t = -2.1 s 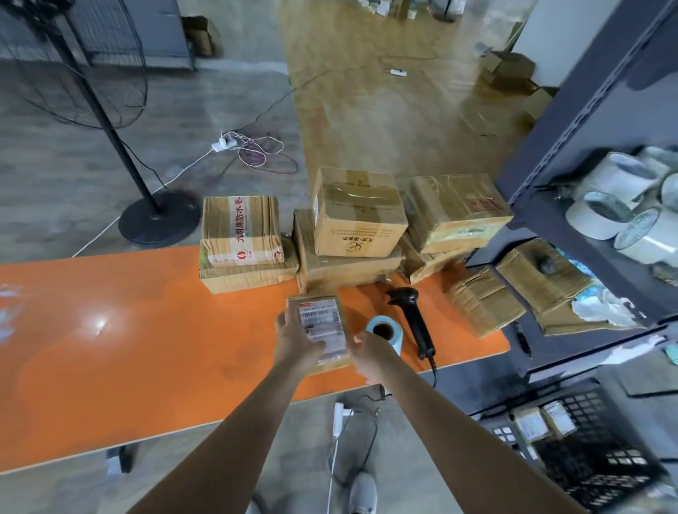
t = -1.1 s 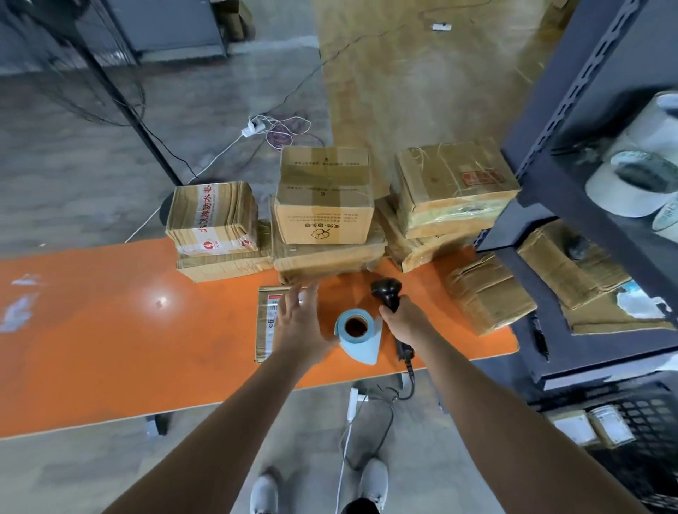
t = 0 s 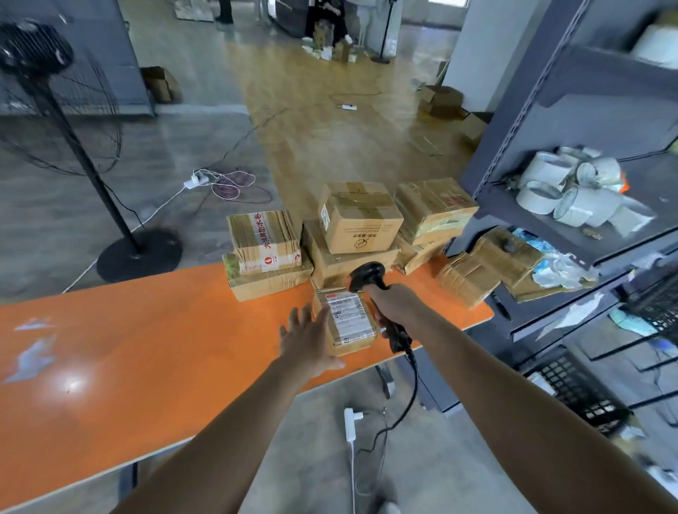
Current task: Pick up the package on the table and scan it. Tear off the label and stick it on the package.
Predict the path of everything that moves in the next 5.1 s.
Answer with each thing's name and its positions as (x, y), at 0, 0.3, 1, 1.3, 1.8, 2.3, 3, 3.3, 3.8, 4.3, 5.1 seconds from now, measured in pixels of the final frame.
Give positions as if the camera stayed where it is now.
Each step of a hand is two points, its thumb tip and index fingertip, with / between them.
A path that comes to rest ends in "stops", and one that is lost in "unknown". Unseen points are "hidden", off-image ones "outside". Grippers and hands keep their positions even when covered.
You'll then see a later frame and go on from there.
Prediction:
black handheld barcode scanner: (380, 300) (381, 300) (429, 292) (434, 290) (421, 300) stops
light blue label roll: (396, 317) (396, 317) (396, 317) (396, 317) (396, 317) (388, 314) (396, 291) (396, 284) (392, 278) (395, 281) (400, 290)
left hand: (343, 364)/(324, 302) (346, 366)/(329, 306) (389, 337)/(368, 285) (412, 329)/(392, 285) (411, 333)/(389, 293) (400, 328)/(374, 290) (392, 285)/(389, 293) (396, 288)/(391, 278) (391, 283)/(385, 272) (391, 279)/(384, 270) (394, 280)/(398, 272)
right hand: (364, 293)/(373, 309) (364, 292)/(372, 311) (417, 284)/(420, 297) (429, 297)/(433, 298) (420, 302)/(420, 297) (384, 323)/(387, 308) (409, 292)/(413, 281) (411, 287)/(414, 269) (412, 268)/(406, 258) (414, 263)/(411, 262) (424, 265)/(418, 263)

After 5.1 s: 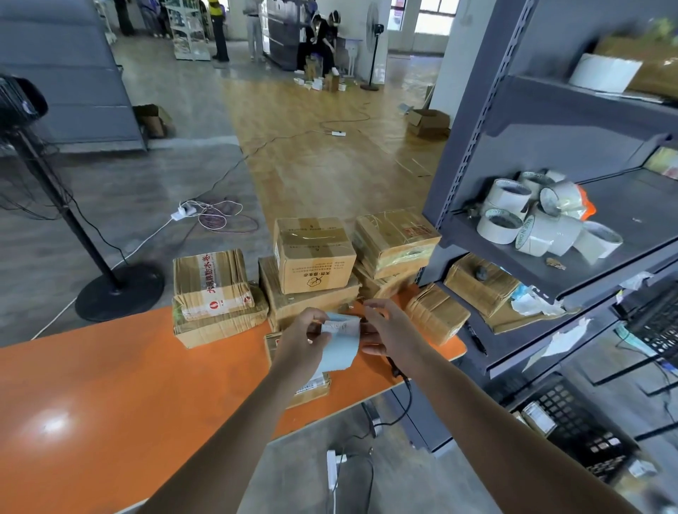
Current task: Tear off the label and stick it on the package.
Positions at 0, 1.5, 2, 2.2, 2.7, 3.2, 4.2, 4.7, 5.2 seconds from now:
small cardboard package with red-marked shipping label: (305, 379) (305, 379) (305, 379) (305, 379) (305, 379) (305, 379) (296, 358) (303, 340) (374, 322)
light blue label roll: (341, 337) (342, 361) (350, 354) stops
white sticker label: (334, 329) (311, 355) (308, 379) (303, 379) (296, 381) (298, 381) (297, 378) (312, 360) (371, 334)
left hand: (330, 329)/(333, 320) (296, 363)/(303, 359) (298, 390)/(301, 384) (293, 386)/(291, 379) (274, 385)/(280, 388) (285, 372)/(270, 379) (291, 382)/(276, 379) (283, 334)/(287, 355) (355, 315)/(348, 313)
right hand: (364, 309)/(360, 306) (333, 335)/(334, 346) (319, 365)/(322, 369) (316, 367)/(318, 371) (304, 363)/(309, 367) (298, 365)/(317, 348) (301, 364)/(317, 344) (308, 327)/(316, 315) (387, 311)/(400, 307)

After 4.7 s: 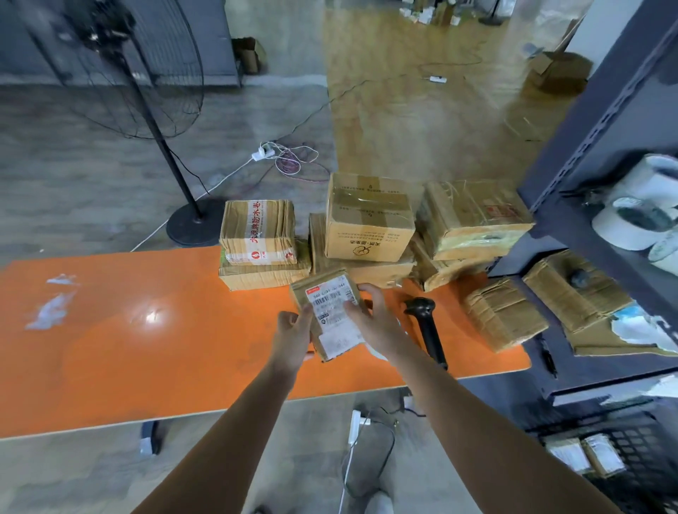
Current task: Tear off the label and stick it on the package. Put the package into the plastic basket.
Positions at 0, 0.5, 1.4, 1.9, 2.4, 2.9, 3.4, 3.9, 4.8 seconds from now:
small cardboard package with red-marked shipping label: (332, 314) (413, 315) outside hidden hidden hidden hidden outside outside
white sticker label: (339, 337) (410, 332) outside hidden hidden hidden hidden outside outside
left hand: (312, 303)/(315, 324) (393, 303)/(387, 297) outside unknown
right hand: (340, 302)/(354, 289) (433, 307)/(452, 304) outside unknown

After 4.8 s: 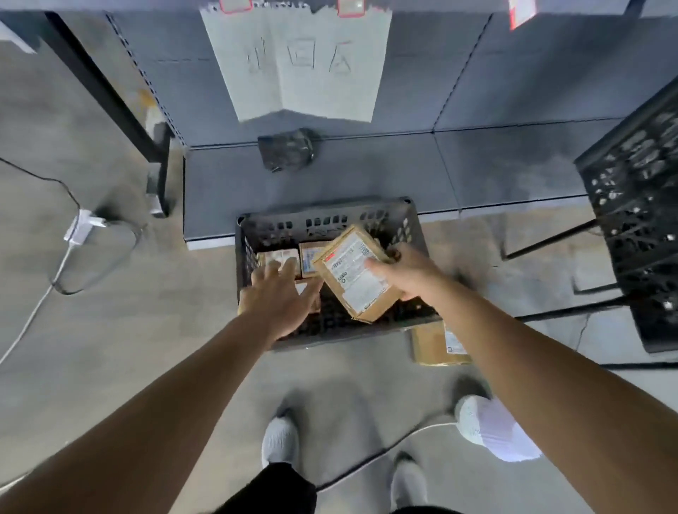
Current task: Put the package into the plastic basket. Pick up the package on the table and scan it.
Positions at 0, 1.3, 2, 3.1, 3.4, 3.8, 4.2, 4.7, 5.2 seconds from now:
small cardboard package with red-marked shipping label: (357, 273) (344, 296) (341, 294) (344, 295) (344, 295) (344, 295) hidden hidden hidden
white sticker label: (364, 290) (357, 297) (354, 289) (386, 305) (386, 305) hidden hidden hidden hidden
left hand: (319, 277)/(292, 255) (330, 291)/(316, 279) (335, 290)/(321, 275) (617, 78)/(303, 58) unknown
right hand: (364, 263)/(383, 259) (344, 281)/(362, 266) (348, 303)/(355, 266) outside unknown

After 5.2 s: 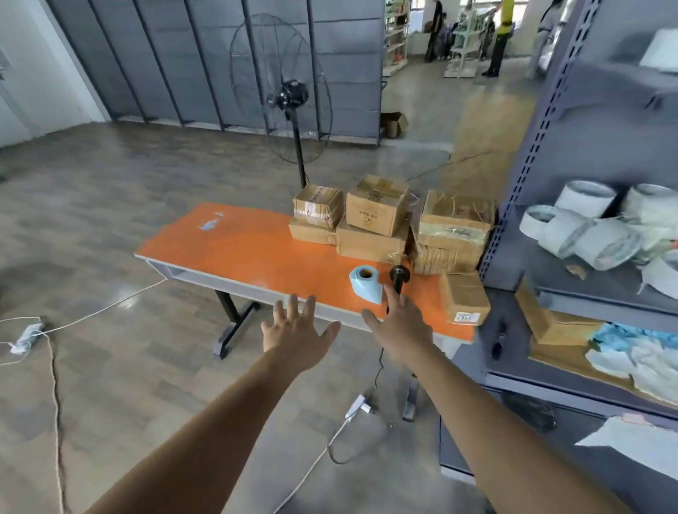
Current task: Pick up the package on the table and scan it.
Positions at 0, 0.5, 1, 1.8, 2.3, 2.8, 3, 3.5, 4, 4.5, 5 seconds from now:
small cardboard package with black-marked shipping label: (464, 297) (464, 297) (464, 297) (446, 276) (406, 251) (369, 243) (365, 242) (349, 241) (331, 266) (332, 262) (331, 260)
left hand: (338, 320)/(311, 291) (372, 257)/(364, 238) (419, 256)/(418, 241) (411, 269)/(434, 245) (381, 244)/(399, 215) (352, 227)/(360, 226) (348, 225)/(352, 227) (333, 236)/(334, 237) (321, 262)/(314, 266) (332, 260)/(328, 244) (354, 267)/(350, 243)
right hand: (362, 307)/(386, 282) (391, 257)/(418, 247) (434, 264)/(468, 259) (445, 268)/(456, 268) (416, 221)/(420, 237) (377, 218)/(387, 218) (374, 218)/(383, 222) (356, 223)/(363, 228) (328, 262)/(349, 254) (346, 256)/(361, 248) (389, 283)/(400, 287)

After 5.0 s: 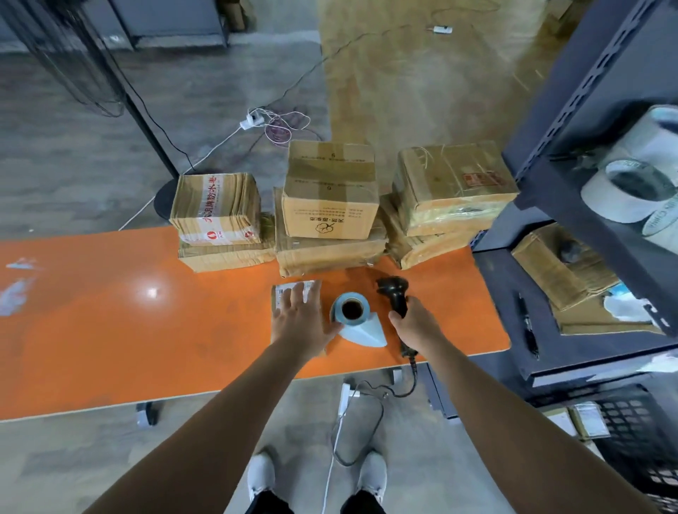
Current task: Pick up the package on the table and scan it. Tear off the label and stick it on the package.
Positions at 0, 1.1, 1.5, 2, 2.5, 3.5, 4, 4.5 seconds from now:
black handheld barcode scanner: (399, 311) (262, 312) (244, 313) (353, 310) (410, 303) (361, 313) (361, 313) hidden
light blue label roll: (354, 316) (354, 316) (354, 316) (354, 316) (354, 316) (344, 310) (324, 304) (314, 295)
left hand: (343, 319)/(315, 276) (284, 356)/(265, 305) (281, 351)/(264, 301) (332, 332)/(310, 289) (362, 329)/(339, 296) (314, 346)/(303, 309) (315, 299)/(312, 312) (306, 303)/(306, 295)
right hand: (391, 311)/(401, 307) (294, 294)/(300, 308) (294, 292)/(300, 305) (372, 301)/(374, 305) (398, 310)/(403, 307) (339, 320)/(338, 308) (339, 305)/(343, 279) (321, 301)/(333, 261)

